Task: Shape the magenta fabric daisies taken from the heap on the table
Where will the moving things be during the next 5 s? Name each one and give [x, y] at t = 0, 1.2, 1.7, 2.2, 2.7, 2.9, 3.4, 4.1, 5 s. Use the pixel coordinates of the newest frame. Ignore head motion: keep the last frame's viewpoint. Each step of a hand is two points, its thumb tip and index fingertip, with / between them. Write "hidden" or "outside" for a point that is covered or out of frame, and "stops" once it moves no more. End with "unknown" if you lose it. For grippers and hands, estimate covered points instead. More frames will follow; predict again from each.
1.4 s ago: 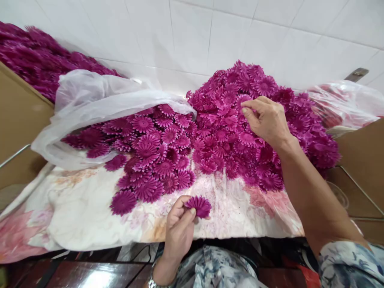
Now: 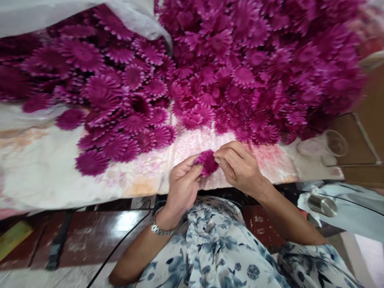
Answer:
magenta fabric daisy stack: [207, 162] [208, 161] [194, 158] [195, 164] [195, 160] [197, 155] [203, 155] stops
left hand: [208, 164]/[209, 155] [206, 161]/[205, 152] [195, 161]/[194, 153] [197, 160]/[198, 156] [195, 158]/[193, 154] [196, 154]/[196, 148] [204, 151]/[205, 149] stops
right hand: [220, 159]/[214, 160] [333, 132]/[323, 139] [202, 160]/[200, 152] [199, 159]/[200, 164] [232, 133]/[229, 133] [229, 133]/[223, 130] [204, 151]/[207, 153] [202, 156]/[207, 155] [227, 130]/[226, 128]

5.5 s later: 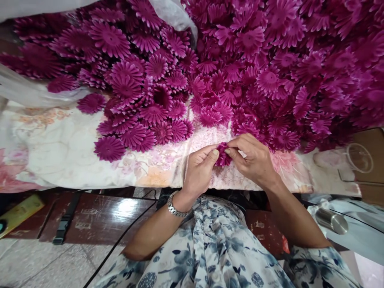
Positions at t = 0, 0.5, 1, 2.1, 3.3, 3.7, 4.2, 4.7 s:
right hand: [229, 145]/[229, 150] [222, 151]/[225, 155] [221, 152]/[224, 153] [241, 132]/[248, 113] [227, 146]/[228, 138] [242, 128]/[240, 129] [221, 148]/[225, 153] [218, 152]/[223, 152]

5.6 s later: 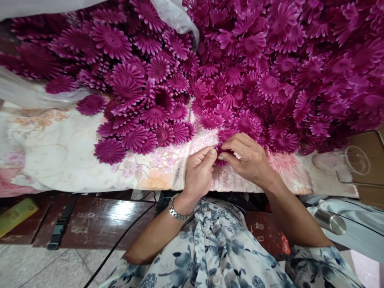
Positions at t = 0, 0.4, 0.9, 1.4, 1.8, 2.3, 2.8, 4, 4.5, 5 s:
left hand: [221, 149]/[222, 154] [227, 157]/[226, 152] [225, 153]/[225, 154] [224, 152]/[224, 152] [224, 152]/[224, 157] [222, 152]/[224, 156] [221, 151]/[223, 157] [223, 154]/[226, 157] [225, 155]/[222, 163] [222, 153]/[220, 163]
right hand: [220, 154]/[223, 155] [234, 136]/[233, 140] [221, 152]/[223, 156] [230, 144]/[233, 131] [231, 141]/[229, 147] [221, 154]/[223, 155] [231, 145]/[232, 138] [253, 124]/[251, 121] [228, 147]/[230, 152] [224, 155]/[226, 154]

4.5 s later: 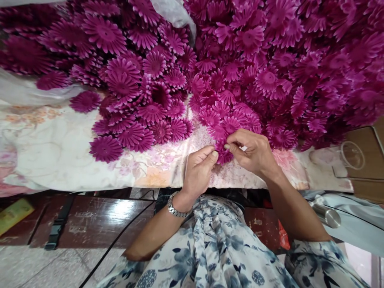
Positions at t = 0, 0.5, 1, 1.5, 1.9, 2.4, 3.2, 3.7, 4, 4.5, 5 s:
left hand: [223, 151]/[221, 159] [221, 149]/[219, 160] [221, 150]/[226, 153] [222, 152]/[225, 153] [227, 155]/[226, 151] [223, 154]/[227, 148] [221, 154]/[222, 147] [217, 154]/[222, 142] [222, 155]/[222, 137] stops
right hand: [227, 143]/[228, 149] [223, 152]/[225, 151] [249, 122]/[248, 119] [224, 148]/[225, 153] [226, 148]/[222, 151] [225, 149]/[223, 154] [225, 147]/[224, 152] [234, 141]/[235, 127] [226, 148]/[224, 152] [233, 144]/[232, 133] [226, 149]/[224, 152]

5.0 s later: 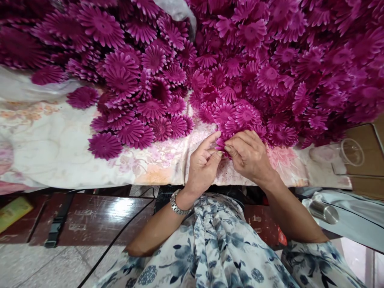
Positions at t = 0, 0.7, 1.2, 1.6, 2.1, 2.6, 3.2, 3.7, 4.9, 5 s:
left hand: [225, 151]/[221, 132] [224, 150]/[222, 152] [223, 151]/[222, 154] [227, 153]/[224, 155] [225, 152]/[222, 155] [225, 149]/[217, 156] [221, 151]/[213, 153] [218, 154]/[217, 153] [222, 155]/[218, 157] [222, 154]/[218, 157]
right hand: [226, 146]/[224, 149] [229, 150]/[229, 148] [232, 149]/[227, 137] [233, 146]/[224, 140] [228, 148]/[225, 151] [228, 142]/[229, 146] [226, 147]/[224, 135] [224, 155]/[222, 144] [223, 152]/[231, 164] [224, 153]/[223, 151]

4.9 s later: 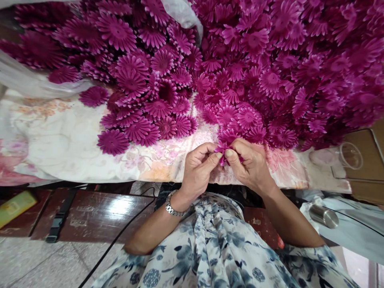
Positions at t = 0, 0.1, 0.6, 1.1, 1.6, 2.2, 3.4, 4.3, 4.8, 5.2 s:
magenta fabric daisy stack: [224, 152] [225, 152] [227, 141] [229, 129] hidden hidden hidden hidden hidden hidden
magenta fabric daisy stack: [185, 126] [185, 126] [185, 126] [185, 126] [185, 126] [180, 126] [208, 137] [217, 148] [213, 151] [210, 156]
left hand: [225, 153]/[221, 155] [225, 152]/[221, 155] [225, 146]/[224, 146] [214, 145]/[218, 138] [209, 148]/[217, 150] [179, 150]/[190, 153] [182, 145]/[184, 140] [200, 142]/[202, 125] [219, 131]/[222, 142] [198, 114]/[205, 149]
right hand: [226, 150]/[233, 162] [226, 151]/[226, 150] [261, 120]/[258, 113] [232, 146]/[223, 139] [244, 132]/[239, 125] [172, 129]/[173, 123] [216, 130]/[227, 141] [227, 140]/[231, 155] [230, 147]/[232, 140] [234, 153]/[230, 150]

